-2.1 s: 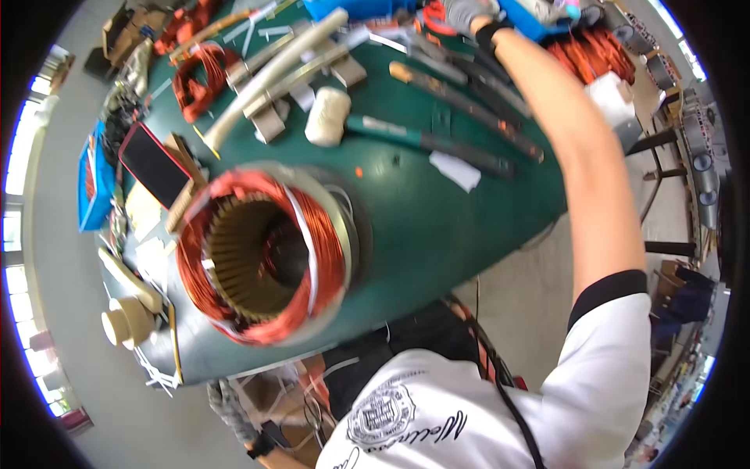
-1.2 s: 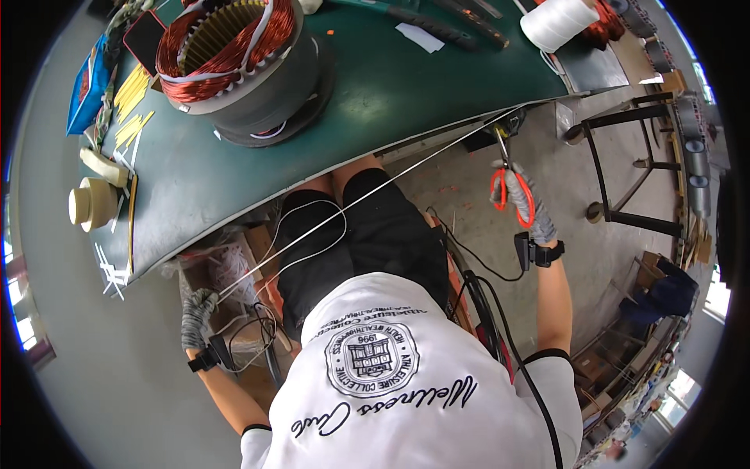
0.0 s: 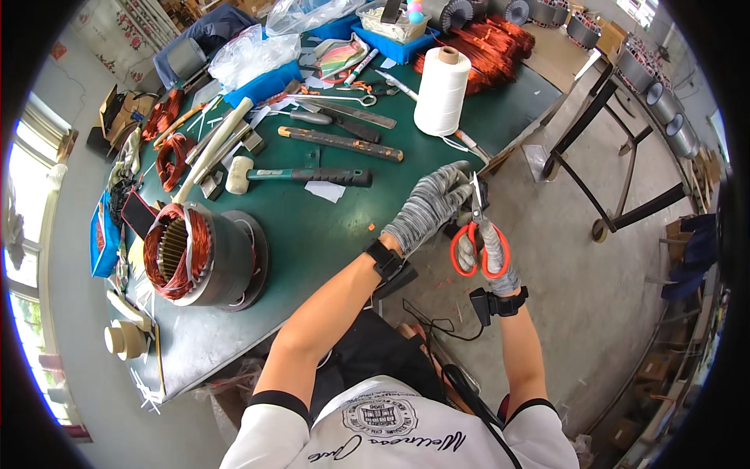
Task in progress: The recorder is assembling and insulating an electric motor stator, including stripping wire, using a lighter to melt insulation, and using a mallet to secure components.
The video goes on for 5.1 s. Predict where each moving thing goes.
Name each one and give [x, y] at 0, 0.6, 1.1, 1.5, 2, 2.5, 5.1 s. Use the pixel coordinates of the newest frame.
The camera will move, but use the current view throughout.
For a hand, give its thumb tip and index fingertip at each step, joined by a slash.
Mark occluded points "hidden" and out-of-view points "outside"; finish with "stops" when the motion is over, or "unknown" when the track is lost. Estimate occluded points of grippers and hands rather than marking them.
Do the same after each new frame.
orange-handled scissors: [478, 232] [499, 210] [423, 148] stops
length of white lacing cord: [471, 178] [468, 192] [305, 362] [280, 373] [275, 365] [273, 361] [316, 338]
left hand: [464, 189]/[463, 181] [454, 206]/[459, 201] [291, 321]/[293, 309] [259, 361]/[262, 355] [263, 361]/[260, 352] [267, 361]/[261, 350] [232, 381]/[220, 362]
right hand: [486, 223]/[460, 225] [476, 194]/[475, 186] [305, 315]/[290, 299] [275, 351]/[268, 345] [271, 351]/[262, 345] [272, 349]/[263, 344] [388, 253]/[375, 250]

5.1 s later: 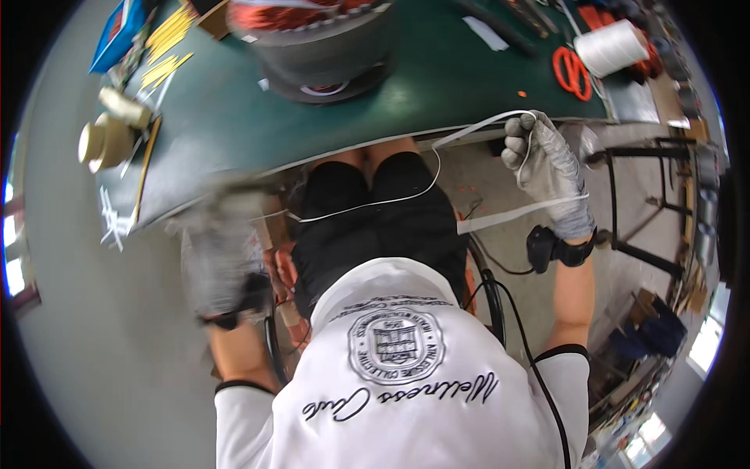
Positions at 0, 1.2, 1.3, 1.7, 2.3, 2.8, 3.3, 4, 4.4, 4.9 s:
length of white lacing cord: [434, 176] [473, 178] [473, 175] [429, 160] [392, 149] [384, 151] [389, 160] [285, 197] [368, 161] [368, 175]
left hand: [254, 213]/[244, 181] [391, 205]/[404, 216] [389, 201]/[404, 215] [374, 167]/[390, 180] [378, 158]/[393, 162] [378, 156]/[387, 159] [379, 174]/[384, 162] [398, 177]/[396, 151] [323, 161]/[322, 157] [321, 172]/[318, 169]
right hand: [542, 127]/[529, 116] [573, 140]/[571, 134] [569, 140]/[566, 135] [507, 143]/[510, 139] [403, 173]/[403, 155] [402, 183]/[399, 170] [401, 155]/[394, 150] [416, 166]/[415, 162] [455, 111]/[459, 69] outside

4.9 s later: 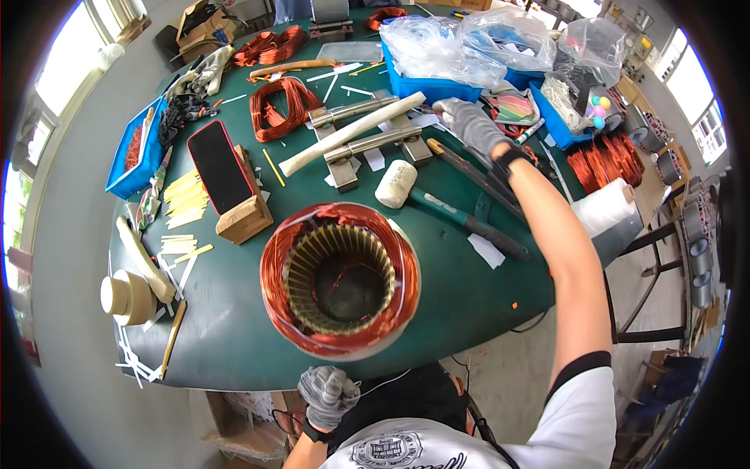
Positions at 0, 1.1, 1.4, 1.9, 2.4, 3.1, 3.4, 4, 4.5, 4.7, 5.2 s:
length of white lacing cord: [387, 382] [398, 395] [395, 391] [391, 392] [393, 390] [395, 388] [395, 389] [394, 387] [392, 384] [342, 406] [290, 433]
orange lighter: [455, 124] [435, 372] [433, 365] [410, 381] [407, 385] [411, 382] [411, 381] [413, 383] [410, 382] [363, 401] [294, 453]
left hand: [346, 376]/[345, 378] [391, 397]/[399, 380] [393, 396]/[390, 390] [384, 398]/[380, 389] [385, 397]/[382, 389] [386, 396]/[385, 389] [387, 396]/[385, 389] [387, 395]/[385, 389] [383, 392]/[382, 387] [337, 415]/[334, 409] [279, 465]/[277, 463]
right hand: [445, 116]/[439, 109] [406, 392]/[403, 387] [411, 378]/[405, 389] [407, 368]/[402, 391] [402, 374]/[401, 396] [406, 368]/[401, 390] [407, 366]/[400, 388] [410, 368]/[393, 387] [405, 367]/[388, 388] [346, 386]/[345, 413] [273, 450]/[291, 466]

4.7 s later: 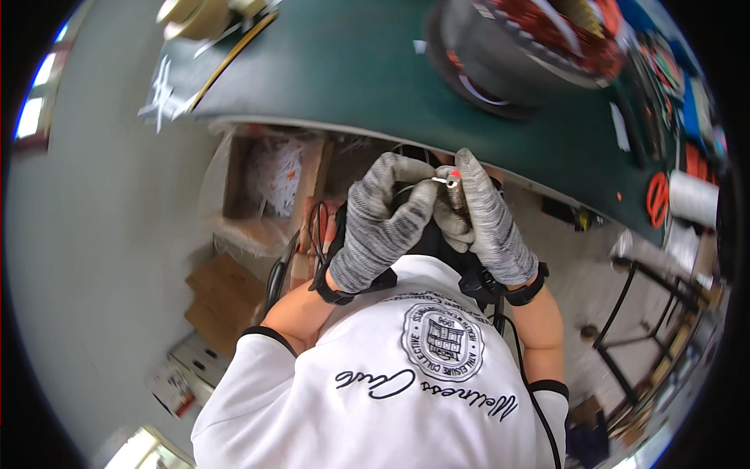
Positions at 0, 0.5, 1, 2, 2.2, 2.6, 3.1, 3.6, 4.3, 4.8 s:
length of white lacing cord: [437, 179] [329, 204] [329, 202] [445, 214] [394, 177] [345, 191] hidden hidden [504, 195] [523, 181]
orange lighter: [455, 191] [309, 240] [313, 232] [466, 168] [636, 141] [643, 123] stops
left hand: [423, 188]/[423, 180] [284, 249]/[282, 246] [292, 241]/[289, 237] [414, 183]/[414, 175] [221, 125]/[217, 116] [181, 135]/[162, 114] [434, 116]/[443, 68] [553, 213]/[550, 147] [456, 138]/[527, 104] outside
right hand: [466, 150]/[430, 194] [289, 224]/[298, 255] [294, 218]/[302, 247] [498, 177]/[496, 169] [634, 155]/[635, 144] [648, 51]/[645, 47] unknown

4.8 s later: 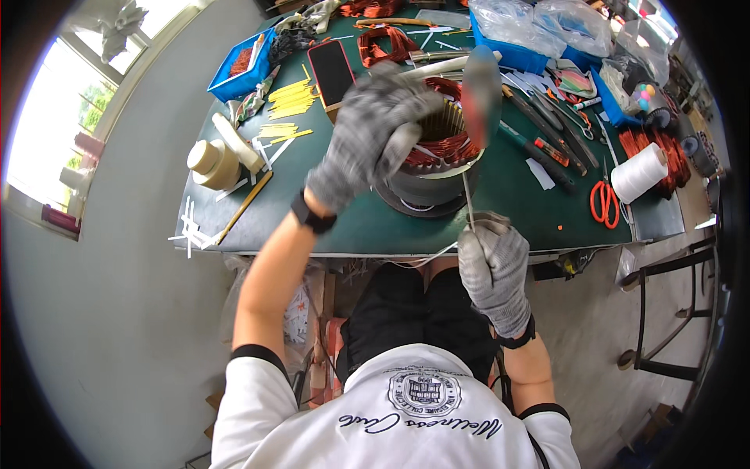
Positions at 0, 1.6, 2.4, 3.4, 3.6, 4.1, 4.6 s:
length of white lacing cord: [434, 256] [481, 200] [520, 221] [447, 157] [455, 171] [459, 197] [445, 200]
left hand: [412, 130]/[419, 119] [494, 314]/[503, 306] [432, 190]/[451, 176] [452, 202]/[457, 186] [444, 174]/[423, 132] [447, 206]/[456, 162] [452, 247]/[447, 225]
right hand: [454, 247]/[461, 240] [552, 232]/[543, 212] [556, 315]/[553, 319] [460, 198]/[460, 177] [462, 176]/[468, 153] [471, 205]/[470, 196] [459, 234]/[454, 228]

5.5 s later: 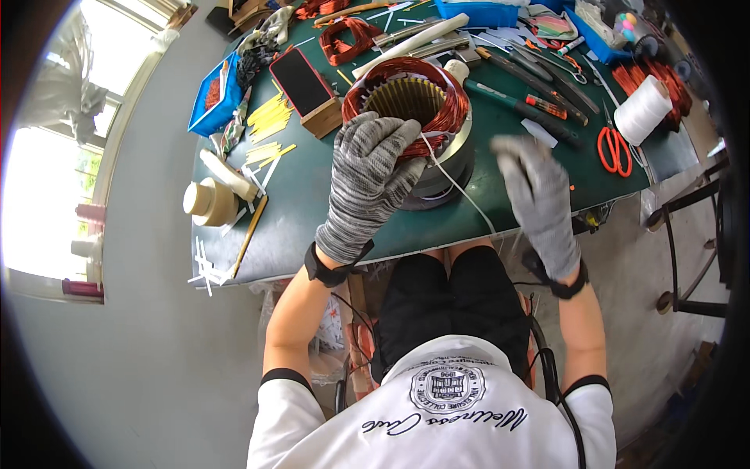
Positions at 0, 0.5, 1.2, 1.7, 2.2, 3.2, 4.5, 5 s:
length of white lacing cord: [463, 193] [467, 195] [511, 195] [508, 190] [451, 178] [478, 203] [468, 182] [511, 156]
left hand: [416, 167]/[418, 130] [428, 159]/[432, 129] [403, 150]/[413, 135] [419, 148]/[404, 119] [427, 149]/[398, 85] [422, 150]/[428, 136] [414, 160]/[417, 149] [411, 153]/[407, 129]
right hand: [506, 160]/[500, 142] [481, 115]/[482, 104] [457, 142]/[445, 144] [516, 137]/[504, 111] [466, 205]/[448, 189] [577, 275]/[579, 266] [454, 127]/[441, 150] [531, 80]/[531, 63]

